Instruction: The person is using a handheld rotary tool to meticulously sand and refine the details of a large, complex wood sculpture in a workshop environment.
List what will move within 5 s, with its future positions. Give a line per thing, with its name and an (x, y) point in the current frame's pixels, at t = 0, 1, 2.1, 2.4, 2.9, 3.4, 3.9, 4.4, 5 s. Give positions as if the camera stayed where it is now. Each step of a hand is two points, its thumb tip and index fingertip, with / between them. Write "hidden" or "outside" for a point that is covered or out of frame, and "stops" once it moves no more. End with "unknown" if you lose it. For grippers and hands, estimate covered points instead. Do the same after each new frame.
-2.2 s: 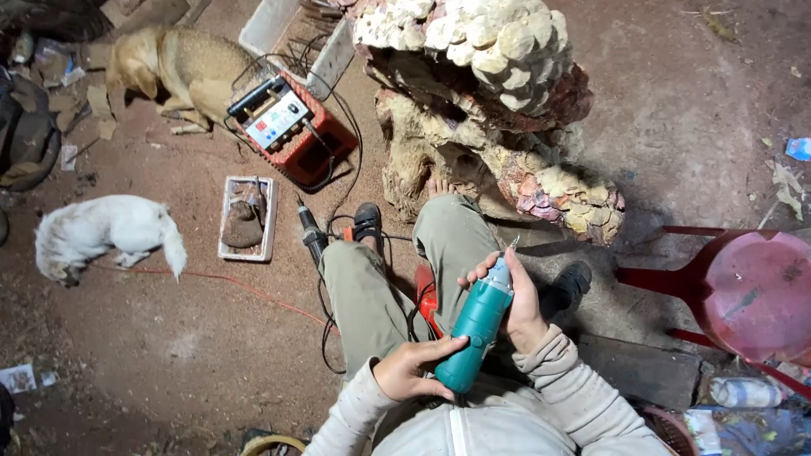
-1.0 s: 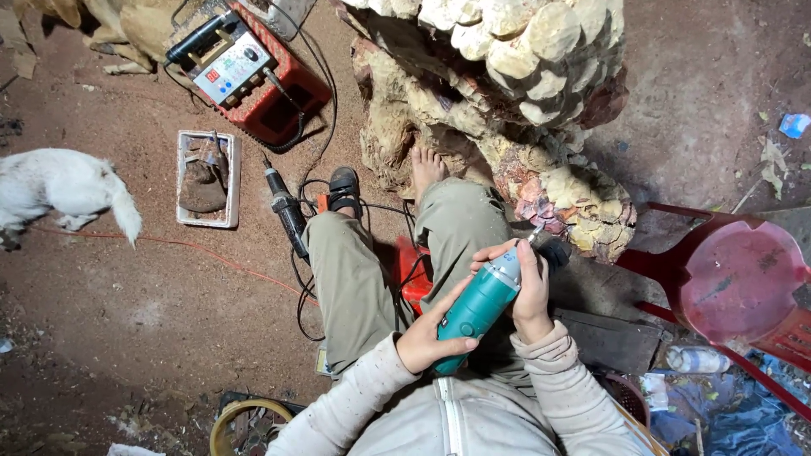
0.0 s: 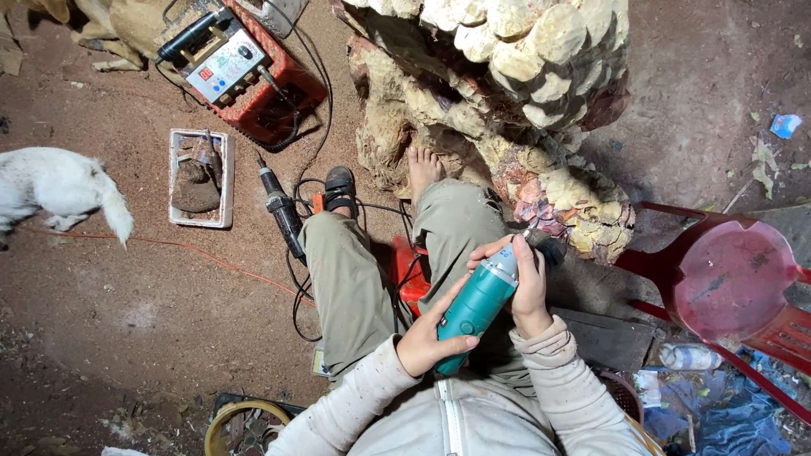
teal rotary tool: (478, 304) (472, 308) (436, 274) (434, 270) (430, 269) (430, 267) (427, 265) (435, 282) (461, 305)
left hand: (477, 340)/(470, 274) (474, 344)/(464, 280) (430, 304)/(443, 248) (425, 295)/(438, 244) (424, 297)/(436, 243) (422, 296)/(434, 242) (419, 296)/(431, 240) (443, 319)/(439, 246) (462, 338)/(454, 272)
right hand: (518, 238)/(488, 257) (510, 241)/(482, 261) (500, 228)/(467, 231) (496, 225)/(463, 228) (490, 221)/(458, 225) (491, 219)/(458, 223) (487, 215)/(457, 221) (479, 221)/(451, 235) (507, 238)/(469, 259)

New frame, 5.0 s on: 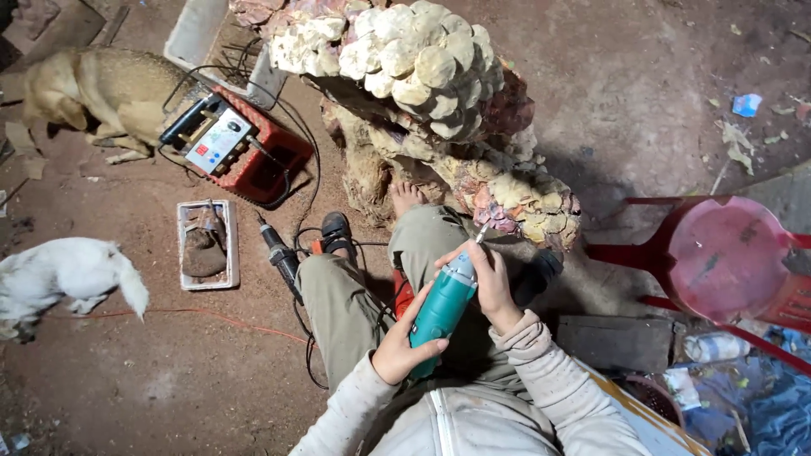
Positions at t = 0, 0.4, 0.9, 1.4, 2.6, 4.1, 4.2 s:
teal rotary tool: (442, 310) (452, 301) stops
left hand: (448, 341)/(434, 282) (457, 333)/(441, 273) stops
right hand: (471, 241)/(443, 266) (482, 233)/(459, 256) (481, 234)/(457, 257) (488, 234)/(457, 259) (486, 232)/(455, 256) (475, 230)/(447, 251) (483, 232)/(456, 257)

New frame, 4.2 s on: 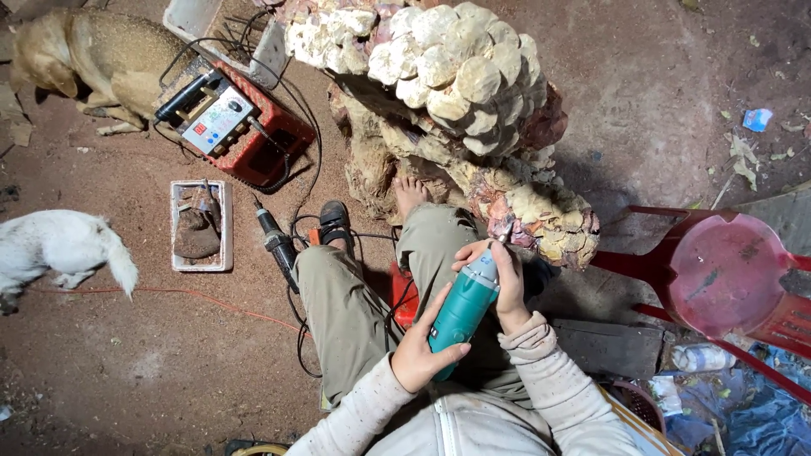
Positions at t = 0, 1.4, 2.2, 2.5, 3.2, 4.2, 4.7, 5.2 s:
teal rotary tool: (463, 312) (465, 310) (466, 315) (466, 316) (469, 320) (445, 324) (460, 325) (440, 316)
left hand: (469, 345)/(450, 283) (469, 346)/(454, 282) (473, 348)/(454, 283) (473, 350)/(455, 284) (477, 354)/(457, 287) (448, 353)/(434, 293) (464, 358)/(449, 292) (445, 352)/(424, 281)
right hand: (497, 244)/(466, 266) (502, 243)/(473, 267) (499, 240)/(471, 265) (500, 240)/(471, 265) (501, 245)/(476, 269) (475, 252)/(451, 276) (499, 253)/(467, 276) (468, 235)/(443, 257)

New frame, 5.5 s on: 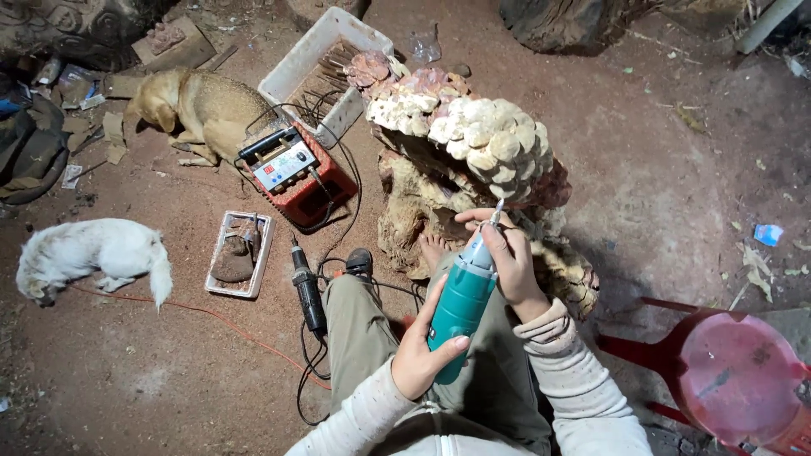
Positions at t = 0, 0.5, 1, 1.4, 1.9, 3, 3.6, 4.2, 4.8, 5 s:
teal rotary tool: (461, 305) (465, 292) (453, 293) (452, 282) (449, 279) (445, 279) (442, 279) stops
left hand: (465, 338)/(446, 276) (469, 328)/(447, 266) (456, 326)/(433, 266) (456, 318)/(438, 251) (455, 318)/(436, 248) (448, 316)/(431, 249) (446, 314)/(430, 246) stops
right hand: (483, 226)/(457, 221) (494, 208)/(469, 242) (478, 206)/(447, 203) (492, 199)/(456, 216) (491, 196)/(461, 231) (484, 192)/(448, 211) (479, 192)/(448, 215) (476, 190)/(447, 213) (475, 191)/(452, 220) (474, 189)/(451, 222)

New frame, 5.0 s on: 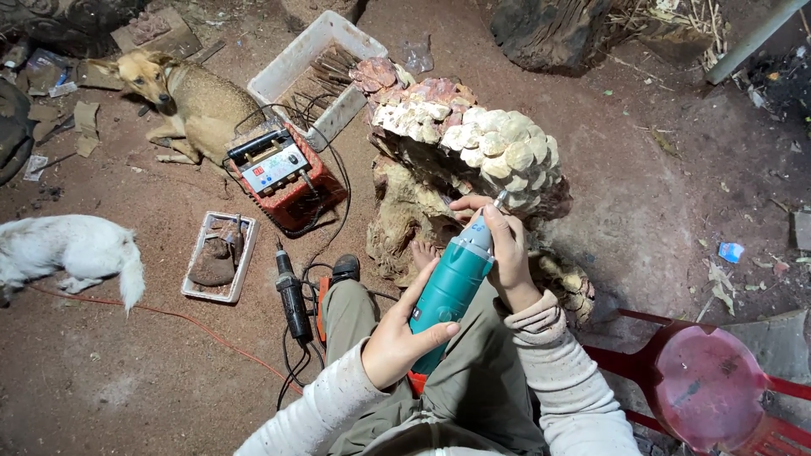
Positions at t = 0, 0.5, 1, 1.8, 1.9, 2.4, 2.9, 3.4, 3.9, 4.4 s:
teal rotary tool: (450, 291) (459, 307) (483, 308) (479, 303) (475, 303) (470, 304) (458, 293) (455, 288) (453, 284) (450, 281)
left hand: (457, 326)/(438, 257) (469, 346)/(439, 281) (494, 345)/(464, 279) (489, 341)/(457, 277) (487, 339)/(453, 278) (483, 340)/(453, 276) (469, 330)/(441, 265) (466, 324)/(438, 260) (463, 319)/(435, 256) (460, 317)/(433, 254)
right hand: (491, 205)/(463, 236) (476, 226)/(448, 234) (508, 229)/(487, 249) (502, 226)/(483, 257) (496, 226)/(482, 259) (497, 228)/(478, 254) (487, 221)/(467, 245) (484, 213)/(464, 242) (480, 209)/(461, 238) (474, 205)/(446, 204)

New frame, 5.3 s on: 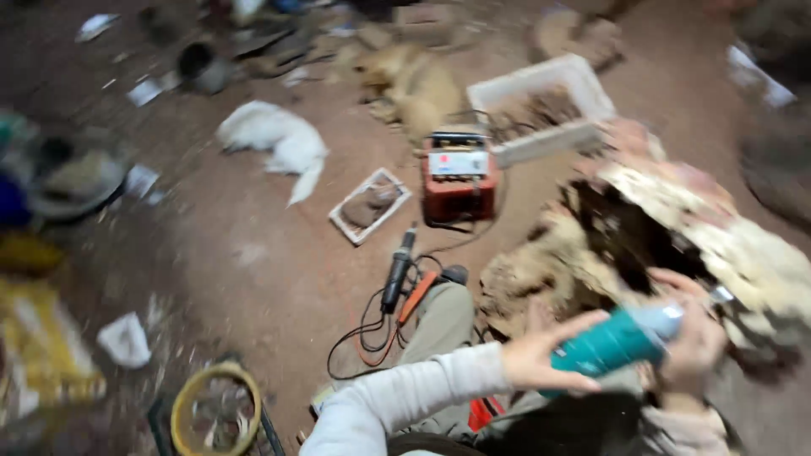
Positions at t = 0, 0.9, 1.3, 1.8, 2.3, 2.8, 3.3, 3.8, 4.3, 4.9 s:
teal rotary tool: (611, 345) (576, 337) (586, 337) (590, 326) (588, 320) (585, 323) (584, 336) (589, 331) (588, 329) (583, 342)
left hand: (590, 388)/(602, 314) (569, 382)/(570, 305) (580, 379)/(576, 298) (587, 370)/(589, 289) (579, 367)/(587, 283) (580, 367)/(586, 288) (574, 381)/(577, 300) (583, 375)/(584, 298) (586, 377)/(588, 291) (582, 380)/(578, 306)
right hand: (693, 298)/(657, 282) (646, 279)/(600, 281) (693, 300)/(622, 292) (692, 292)/(628, 294) (690, 288)/(629, 290) (680, 291)/(624, 294) (677, 296)/(623, 303) (685, 291)/(631, 302) (676, 290)/(627, 301) (669, 295)/(627, 301)

